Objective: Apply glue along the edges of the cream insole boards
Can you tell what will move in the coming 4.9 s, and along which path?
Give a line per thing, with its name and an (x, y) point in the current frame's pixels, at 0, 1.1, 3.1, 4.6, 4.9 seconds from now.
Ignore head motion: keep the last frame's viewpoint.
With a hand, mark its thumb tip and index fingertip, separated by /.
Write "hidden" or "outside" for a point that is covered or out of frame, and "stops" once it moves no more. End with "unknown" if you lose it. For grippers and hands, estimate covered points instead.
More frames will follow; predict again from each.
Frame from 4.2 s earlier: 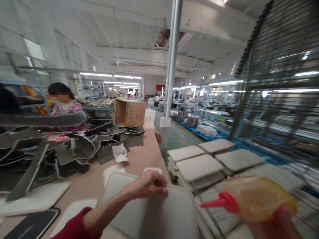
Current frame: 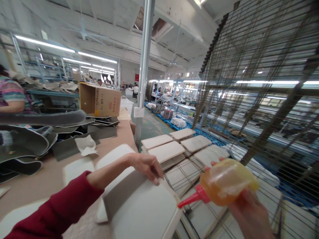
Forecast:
yellow glue bottle with red nozzle: (227, 182) (232, 194) (228, 200) (202, 187) (203, 191)
cream insole board: (140, 209) (142, 208) (132, 199) (131, 205) (132, 205)
left hand: (159, 187)/(162, 188) (160, 179)/(160, 184) (146, 165)/(144, 167) (141, 163)/(138, 165) (143, 160)/(139, 163)
right hand: (244, 181)/(228, 160) (249, 198)/(236, 175) (238, 205)/(237, 189) (208, 188)/(206, 175) (211, 193)/(205, 178)

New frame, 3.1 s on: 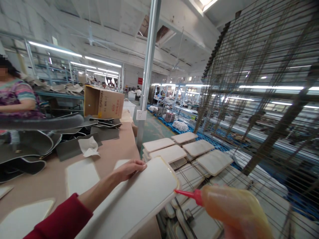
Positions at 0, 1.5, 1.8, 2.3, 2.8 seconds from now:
yellow glue bottle with red nozzle: (232, 207) (205, 193) (206, 197) (213, 203) (216, 208)
cream insole board: (134, 202) (133, 208) (133, 209) (138, 210) (140, 209)
left hand: (148, 168)/(146, 170) (143, 165)/(140, 168) (145, 163)/(141, 166) (148, 161)/(146, 163) (148, 158)/(145, 162)
right hand: (243, 213)/(241, 197) (211, 194)/(209, 180) (214, 199)/(208, 184) (221, 206)/(215, 191) (222, 211)/(219, 198)

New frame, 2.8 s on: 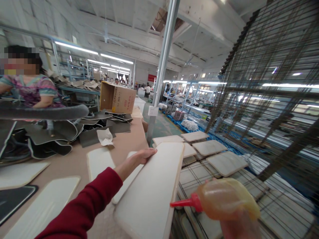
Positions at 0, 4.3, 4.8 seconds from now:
yellow glue bottle with red nozzle: (227, 200) (176, 178) (197, 180)
cream insole board: (152, 193) (161, 162) (160, 168)
left hand: (161, 150)/(157, 153) (146, 175)/(148, 176) (164, 157)/(162, 153)
right hand: (234, 203)/(230, 193) (187, 176)/(178, 171) unknown

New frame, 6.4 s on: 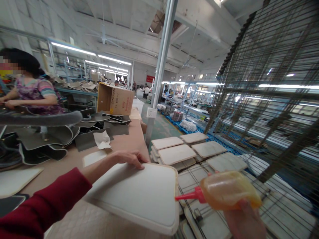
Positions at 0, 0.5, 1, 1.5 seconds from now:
yellow glue bottle with red nozzle: (228, 191) (231, 198) (232, 203) (236, 211)
cream insole board: (137, 195) (135, 194) (130, 192) (127, 194)
left hand: (145, 172)/(148, 174) (142, 171)/(145, 174) (138, 171)/(142, 174) (137, 173)/(141, 175)
right hand: (237, 194)/(230, 179) (238, 205)/(233, 184) (243, 209)/(231, 187) (248, 213)/(241, 198)

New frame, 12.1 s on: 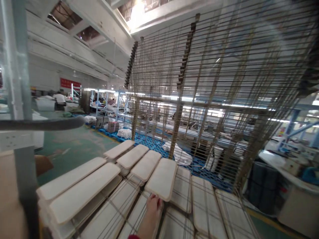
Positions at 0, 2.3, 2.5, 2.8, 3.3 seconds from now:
cream insole board: (162, 178) hidden hidden hidden (127, 196)
left hand: (159, 195)/(158, 195) outside outside outside outside

